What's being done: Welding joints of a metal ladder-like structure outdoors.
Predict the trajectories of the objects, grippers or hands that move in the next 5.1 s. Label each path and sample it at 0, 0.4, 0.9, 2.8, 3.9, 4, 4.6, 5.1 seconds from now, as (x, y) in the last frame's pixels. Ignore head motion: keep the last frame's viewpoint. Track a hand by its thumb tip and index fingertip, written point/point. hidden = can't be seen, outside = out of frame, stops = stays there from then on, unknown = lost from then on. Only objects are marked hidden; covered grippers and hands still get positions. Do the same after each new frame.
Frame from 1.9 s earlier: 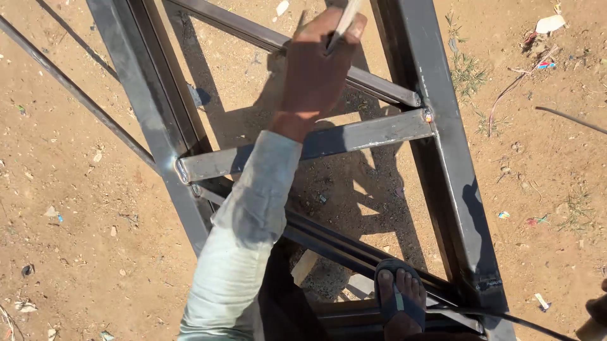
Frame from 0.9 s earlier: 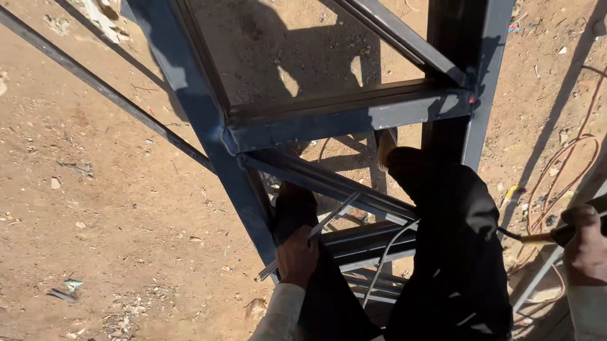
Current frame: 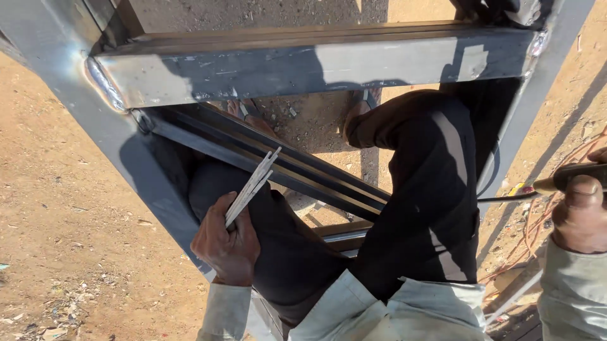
bundle of welding rods: (241, 202) (237, 220) (280, 241) outside (518, 291) (518, 292) (516, 287) (506, 272)
red and black electrode holder: (583, 178) (599, 259) outside outside (567, 243) (567, 244) (572, 243) (560, 238)
left hand: (240, 199)/(231, 197) (241, 215)/(231, 212) (282, 242)/(273, 231) outside (497, 321)/(508, 276) (499, 319)/(510, 277) (490, 308)/(507, 272) (488, 303)/(491, 259)
right hand: (581, 191)/(579, 185) (564, 266)/(594, 242) (550, 340)/outside outside (478, 254)/(545, 241) (482, 253)/(551, 242) (485, 251)/(557, 241) (481, 251)/(545, 231)

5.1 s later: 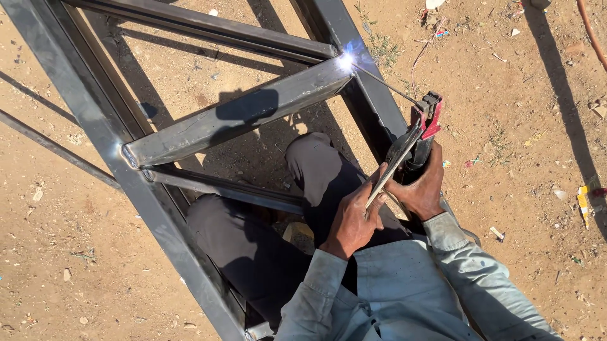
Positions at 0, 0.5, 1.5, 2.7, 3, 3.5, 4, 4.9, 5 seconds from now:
bundle of welding rods: (391, 170) (390, 168) (398, 175) (399, 174) (399, 175) (402, 177) (378, 164) (409, 183) (409, 183)
red and black electrode holder: (420, 138) (434, 130) (432, 124) (433, 123) (431, 122) (441, 134) (410, 138) (439, 110) (436, 109)
left hand: (387, 195)/(384, 170) (387, 196)/(384, 169) (394, 194)/(388, 171) (392, 195)/(389, 169) (393, 195)/(388, 173) (397, 198)/(394, 168) (379, 187)/(374, 163) (398, 201)/(398, 167) (397, 199)/(397, 165)
right hand: (380, 171)/(414, 140) (393, 168)/(420, 138) (392, 163)/(419, 137) (392, 163)/(420, 134) (391, 162)/(421, 133) (441, 142)/(426, 136) (388, 174)/(421, 127) (399, 158)/(430, 126) (398, 157)/(427, 127)

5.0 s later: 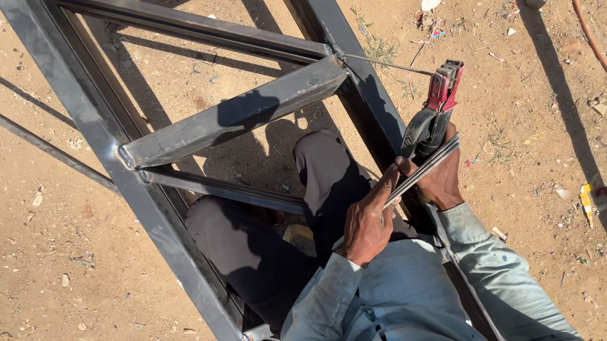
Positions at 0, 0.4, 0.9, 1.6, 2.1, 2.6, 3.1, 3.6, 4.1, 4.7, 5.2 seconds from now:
bundle of welding rods: (408, 185) (406, 183) (413, 188) (327, 180) (254, 251) (240, 231) (262, 203) (364, 196) (463, 225) (427, 207) (426, 203)
red and black electrode holder: (433, 110) (429, 110) (443, 115) (409, 108) (248, 145) (448, 54) outside outside (481, 161) (441, 152) (440, 148)
left hand: (397, 201)/(395, 167) (393, 200)/(391, 171) (394, 206)/(400, 170) (341, 200)/(350, 191) (252, 240)/(267, 229) (240, 231)/(262, 216) (270, 198)/(287, 189) (386, 211)/(394, 198) (432, 237)/(443, 200) (412, 226)/(413, 186) (410, 223)/(410, 184)
right hand: (396, 159)/(425, 128) (393, 160)/(424, 127) (419, 146)/(432, 123) (374, 166)/(411, 102) (280, 149)/(229, 113) (436, 92)/(441, 73) outside (605, 244)/outside (439, 202)/(475, 167) (412, 190)/(444, 153) (410, 191)/(446, 150)

